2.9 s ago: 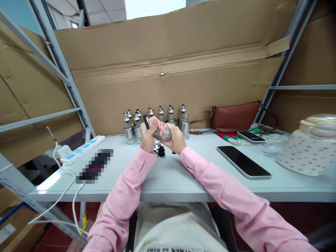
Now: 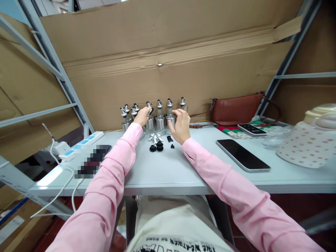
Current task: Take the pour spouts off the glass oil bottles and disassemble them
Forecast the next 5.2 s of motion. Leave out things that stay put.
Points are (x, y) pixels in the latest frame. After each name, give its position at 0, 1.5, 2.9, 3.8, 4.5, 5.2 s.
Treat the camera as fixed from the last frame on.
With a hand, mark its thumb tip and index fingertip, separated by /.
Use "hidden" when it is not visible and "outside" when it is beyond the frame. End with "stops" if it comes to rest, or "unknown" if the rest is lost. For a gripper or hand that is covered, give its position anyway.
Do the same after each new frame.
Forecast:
silver pour spout: (149, 111) (161, 130) (157, 130) stops
black spout lever: (151, 111) (162, 125) hidden (175, 138) (177, 138) (173, 138)
left hand: (149, 116)/(152, 115) (163, 132)/(160, 133) (161, 132)/(157, 133) stops
right hand: (170, 121)/(172, 111) (161, 129)/(160, 124) (176, 115)/(175, 123) (178, 137)/(175, 137) (176, 136)/(173, 136) (179, 137)/(170, 134)

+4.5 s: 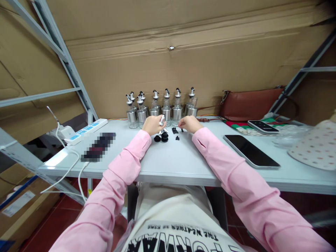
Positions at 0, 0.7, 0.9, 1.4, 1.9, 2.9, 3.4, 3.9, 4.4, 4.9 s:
silver pour spout: (162, 120) (162, 121) (162, 121) (162, 121) (162, 121) (165, 126) (166, 125) (168, 124) (161, 120) (162, 121)
small black spout tip cap: hidden hidden hidden hidden hidden hidden hidden (173, 126) (176, 133) (178, 136)
left hand: (164, 122)/(162, 123) (164, 123)/(162, 123) (165, 123)/(162, 123) (164, 123)/(162, 123) (165, 123)/(162, 123) (167, 129)/(166, 128) (167, 127)/(166, 127) (164, 122)/(167, 126) (157, 121)/(162, 122) (157, 121)/(161, 122)
right hand: (181, 128)/(178, 128) (184, 129)/(175, 126) (183, 129)/(174, 127) (181, 130)/(171, 131) (182, 131)/(173, 132) (168, 121)/(171, 126) (169, 120)/(174, 127) (170, 126)/(178, 127) (175, 134)/(178, 133) (178, 139)/(180, 137)

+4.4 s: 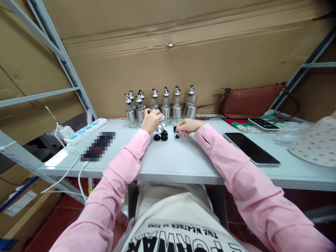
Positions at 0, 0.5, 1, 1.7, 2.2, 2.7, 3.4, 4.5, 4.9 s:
left hand: (157, 119)/(161, 120) (157, 119)/(161, 120) (157, 120)/(161, 120) (157, 119)/(161, 120) (158, 119)/(161, 120) (158, 119)/(161, 120) (158, 120)/(161, 121) (158, 120)/(161, 121) (170, 121)/(167, 116)
right hand: (175, 133)/(178, 131) (179, 137)/(180, 135) (174, 136)/(178, 136) (173, 137)/(178, 136) (172, 138)/(177, 136) (174, 138)/(178, 137) (174, 140)/(178, 138) (175, 136)/(179, 135) (168, 121)/(171, 126)

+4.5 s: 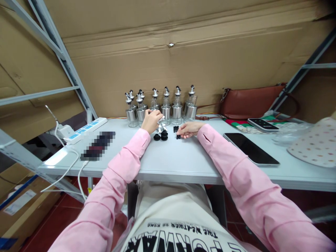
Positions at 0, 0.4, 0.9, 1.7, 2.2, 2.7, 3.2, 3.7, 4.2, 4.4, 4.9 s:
silver pour spout: (161, 119) (163, 119) (169, 118) (167, 115) (164, 112) (160, 116) (171, 116) (165, 115) (161, 116) (160, 117) (159, 119)
black round spout collar: hidden hidden (174, 119) (172, 114) (168, 112) (164, 116) (175, 117) (169, 116) (165, 117) (164, 118) (170, 117)
left hand: (158, 119)/(161, 121) (170, 121)/(167, 115) (172, 119)/(169, 116) (169, 115)/(164, 116) (164, 110)/(161, 116) (155, 106)/(152, 117) (167, 116)/(166, 117) (162, 111)/(162, 116) (159, 111)/(157, 118) (160, 112)/(156, 119) (156, 118)/(154, 121)
right hand: (174, 136)/(179, 135) (167, 121)/(171, 125) (169, 114)/(173, 121) (170, 110)/(171, 117) (167, 111)/(169, 118) (168, 117)/(169, 117) (173, 113)/(176, 122) (169, 113)/(169, 121) (166, 118)/(168, 123) (165, 120)/(168, 123) (173, 120)/(170, 116)

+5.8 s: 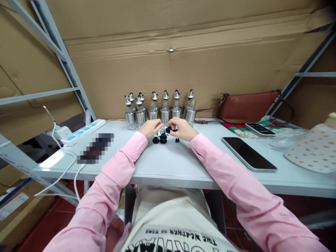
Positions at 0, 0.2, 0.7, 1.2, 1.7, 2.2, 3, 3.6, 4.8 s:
glass oil bottle with steel sleeve: (141, 118) (141, 118) (141, 118) (141, 118) (142, 119) (141, 124) (149, 119) (148, 118) (142, 116)
silver pour spout: (139, 101) (139, 101) (139, 101) (139, 101) (139, 102) (137, 104) (168, 119) (174, 114) (179, 113)
black round spout collar: (168, 130) (171, 141) (166, 143) stops
black spout lever: hidden hidden hidden hidden hidden hidden (174, 118) (179, 114) (186, 112)
left hand: (163, 125)/(161, 128) (167, 129)/(162, 132) (163, 127)/(159, 133) (146, 113)/(142, 112) (141, 111)/(132, 105) (137, 106)/(139, 107) (171, 123)/(165, 115) (164, 117)/(158, 115) (142, 122)/(139, 106)
right hand: (172, 131)/(168, 129) (173, 141)/(171, 138) (166, 145)/(166, 137) (165, 140)/(167, 136) (166, 127)/(168, 125) (168, 124)/(169, 123) (169, 120)/(169, 116) (175, 116)/(174, 114) (184, 113)/(182, 107)

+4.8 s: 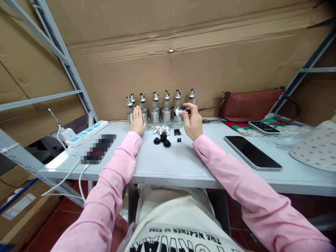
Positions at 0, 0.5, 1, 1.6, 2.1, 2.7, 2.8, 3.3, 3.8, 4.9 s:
silver pour spout: (180, 113) (173, 120) (168, 127) (158, 120) (157, 122) stops
black spout lever: (187, 111) (177, 116) (181, 116) (185, 115) (184, 129) (184, 130) (183, 131) (181, 132) stops
left hand: (144, 123)/(140, 107) (161, 124)/(162, 109) (170, 131)/(166, 130) (163, 121)/(159, 122) (161, 121)/(157, 122) stops
right hand: (185, 112)/(183, 107) (175, 118)/(172, 117) (167, 125)/(176, 132) (183, 112)/(181, 125) (187, 127)/(184, 128) (186, 131)/(187, 130) (186, 132)/(186, 131) (185, 133)/(180, 133) (185, 133)/(180, 131) (183, 132)/(173, 132)

